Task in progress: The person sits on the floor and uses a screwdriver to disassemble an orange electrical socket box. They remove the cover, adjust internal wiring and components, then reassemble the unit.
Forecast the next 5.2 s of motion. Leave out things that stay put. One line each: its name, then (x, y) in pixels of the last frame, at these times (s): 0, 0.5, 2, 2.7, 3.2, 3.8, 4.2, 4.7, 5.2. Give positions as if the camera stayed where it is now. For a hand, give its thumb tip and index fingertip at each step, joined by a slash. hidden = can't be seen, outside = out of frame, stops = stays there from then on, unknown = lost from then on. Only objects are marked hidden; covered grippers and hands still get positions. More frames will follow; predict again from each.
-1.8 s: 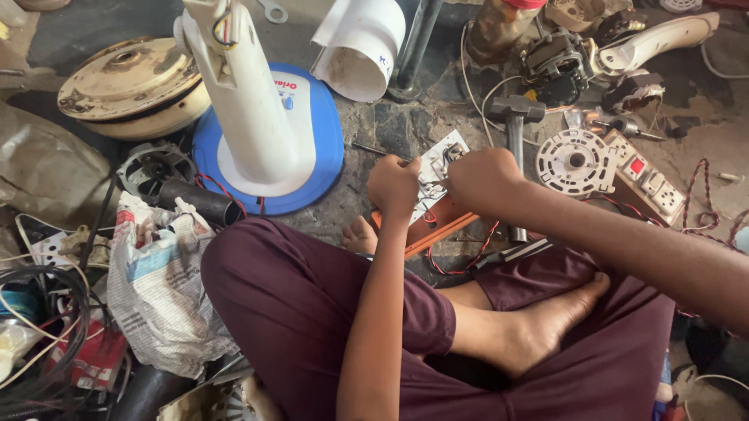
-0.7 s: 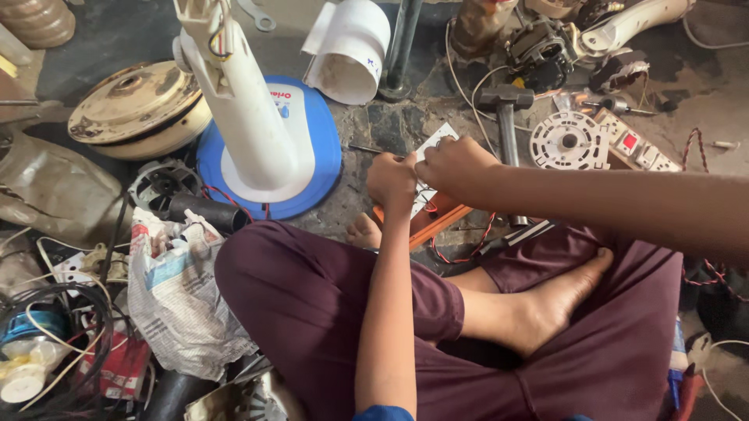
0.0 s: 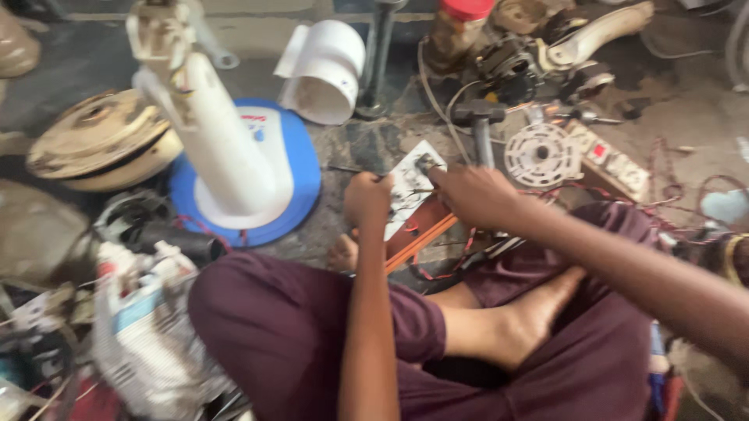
yellow screwdriver: hidden (417, 213) (423, 203) (432, 199) (434, 207) (445, 197) (443, 195) (444, 180) (444, 178)
left hand: (390, 178)/(380, 184) (392, 187)/(384, 178) (398, 204)/(400, 197) (389, 187)/(384, 185) (393, 188)/(390, 179) (408, 197)/(406, 195) (412, 202)/(416, 201) (420, 197)/(423, 187) (420, 197)/(417, 189)
right hand: (444, 198)/(442, 183) (414, 225)/(418, 210) (420, 210)/(422, 197) (422, 205)/(428, 193) (423, 222)/(427, 213) (431, 217)/(432, 214) (436, 210)/(437, 201) (435, 200)/(432, 198) (432, 201)/(430, 197)

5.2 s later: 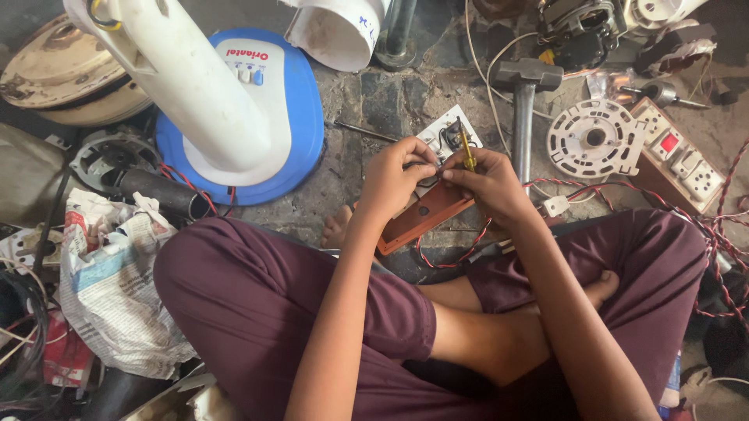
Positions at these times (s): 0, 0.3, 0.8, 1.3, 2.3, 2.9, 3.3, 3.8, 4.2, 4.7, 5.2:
yellow screwdriver: (467, 149) (467, 148) (465, 152) (463, 171) (477, 175) (465, 168) (467, 185) (469, 172) (449, 204) (464, 173) (446, 204)
left hand: (432, 170)/(431, 158) (437, 174)/(438, 168) (434, 178)/(432, 175) (438, 182)/(433, 179) (439, 186)/(438, 184) (436, 187)/(440, 187) (436, 189)/(438, 185) (433, 194)/(437, 191) (426, 193)/(435, 187) (432, 187)/(438, 188) (423, 188)/(436, 179)
right hand: (447, 174)/(446, 168) (448, 173)/(448, 170) (445, 174)/(446, 169) (450, 186)/(447, 171) (457, 193)/(460, 189) (454, 187)/(456, 197) (454, 196)/(459, 182) (456, 192)/(453, 196) (461, 209)/(449, 190) (452, 189)/(455, 208) (454, 204)/(452, 184)

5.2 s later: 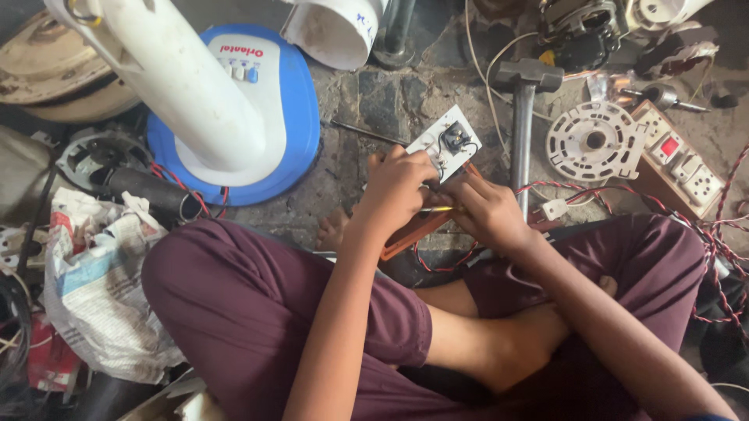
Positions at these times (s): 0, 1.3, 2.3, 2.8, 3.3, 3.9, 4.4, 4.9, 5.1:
white switch panel with wiring: (426, 145) (410, 160) (433, 142) (414, 137) (407, 140) (410, 145) (443, 135) (439, 138) (444, 141)
orange socket box: (425, 216) (425, 216) (423, 202) stops
yellow screwdriver: (444, 209) (432, 151) (460, 173) (448, 137) (446, 132) (466, 107) (530, 118) (525, 128) (521, 138)
left hand: (420, 193)/(433, 184) (393, 161)/(385, 159) (405, 140)/(406, 134) (403, 162)/(403, 156) (413, 172)/(411, 160) (401, 163)/(396, 162) (415, 157)/(409, 161) stops
right hand: (451, 210)/(450, 190) (422, 174)/(423, 174) (445, 184)/(447, 181) (432, 151)/(430, 153) (429, 150)/(425, 151) (453, 116)/(455, 127) (504, 119)/(504, 112) (505, 129)/(509, 115) (505, 130)/(509, 117)

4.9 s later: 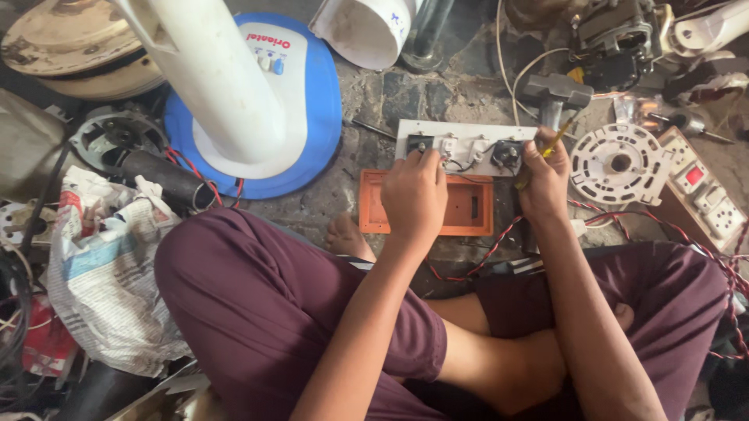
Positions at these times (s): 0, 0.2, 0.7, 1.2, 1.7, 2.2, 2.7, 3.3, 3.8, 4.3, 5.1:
white switch panel with wiring: (463, 149) (467, 151) (470, 149) (468, 150) (467, 153) (469, 153) (470, 153) (473, 156) (497, 190) (464, 143) (447, 138)
yellow screwdriver: (550, 146) (544, 156) (547, 156) (548, 154) (552, 154) (557, 153) (556, 154) (565, 157) (599, 198) (584, 122) (469, 161)
left hand: (439, 163)/(435, 162) (440, 163)/(434, 165) (442, 165)/(437, 164) (443, 165)/(438, 164) (439, 171)/(441, 170) (443, 160)/(439, 163) (444, 168)/(444, 162) (452, 176)/(451, 167) (458, 165)/(441, 152) (433, 153)/(432, 153) (428, 154)/(429, 150)
right hand: (529, 145)/(535, 131) (529, 146)/(534, 133) (531, 144)/(536, 132) (531, 145)/(532, 133) (532, 149)/(535, 134) (535, 148)/(538, 136) (536, 146)/(536, 137) (541, 154)/(542, 143) (565, 196)/(569, 184) (546, 135)/(550, 127) (450, 176)/(466, 164)

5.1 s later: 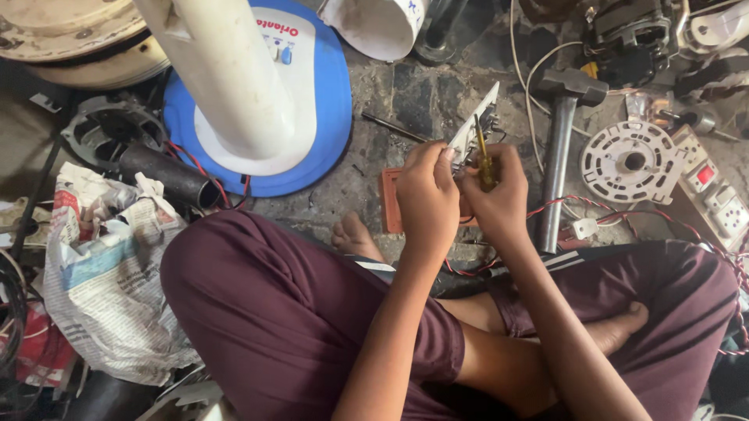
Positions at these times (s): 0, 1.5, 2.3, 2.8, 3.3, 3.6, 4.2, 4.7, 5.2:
white switch panel with wiring: (466, 134) (467, 138) (467, 131) (469, 126) (481, 129) stops
yellow screwdriver: (483, 158) (491, 171) (494, 165) (497, 158) (494, 156) (492, 163) (505, 159) (500, 160) (529, 164)
left hand: (446, 151)/(446, 147) (443, 151)/(446, 146) (451, 154)/(449, 154) (459, 169)/(453, 162) (459, 177)/(457, 165) (462, 176)/(459, 165) (478, 198)/(466, 148) (478, 187)/(464, 153) (476, 180)/(467, 148)
right hand: (464, 172)/(480, 161) (470, 187)/(470, 186) (467, 175)/(470, 174) (473, 173)/(472, 171) (473, 176)/(471, 176) (475, 173)/(481, 171) (482, 172)/(483, 172) (480, 177)/(478, 170) (511, 172)/(513, 166)

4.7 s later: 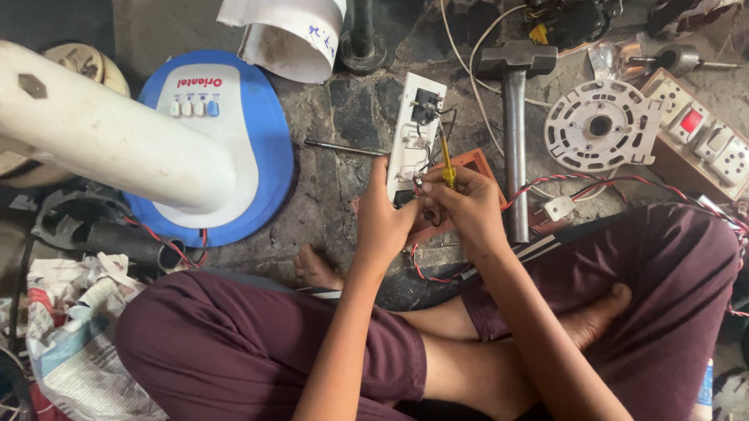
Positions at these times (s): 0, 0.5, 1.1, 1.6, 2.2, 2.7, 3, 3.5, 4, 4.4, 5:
white switch panel with wiring: (414, 140) (415, 141) (414, 141) (413, 141) (414, 146) (412, 148) (411, 146) (410, 147) (418, 144) (426, 150) (409, 150)
yellow screwdriver: (447, 163) (470, 165) (430, 169) (426, 172) (435, 160) (466, 205) (464, 205) (461, 204) (468, 195) (460, 200) (466, 205)
left hand: (424, 197)/(402, 165) (419, 191)/(403, 160) (416, 188)/(402, 159) (417, 187)/(401, 159) (417, 190)/(403, 162) (417, 188)/(398, 160) (416, 189)/(397, 161) (416, 188)/(397, 161) (418, 192)/(403, 161) (416, 195)/(401, 166) (410, 185)/(395, 161)
right hand: (429, 184)/(427, 176) (451, 178)/(455, 169) (420, 180)/(433, 163) (420, 179)/(434, 169) (427, 172)/(446, 171) (462, 211)/(465, 194) (463, 212)/(463, 192) (459, 211)/(460, 190) (467, 208)/(485, 183) (458, 207)/(469, 188) (468, 216)/(468, 194)

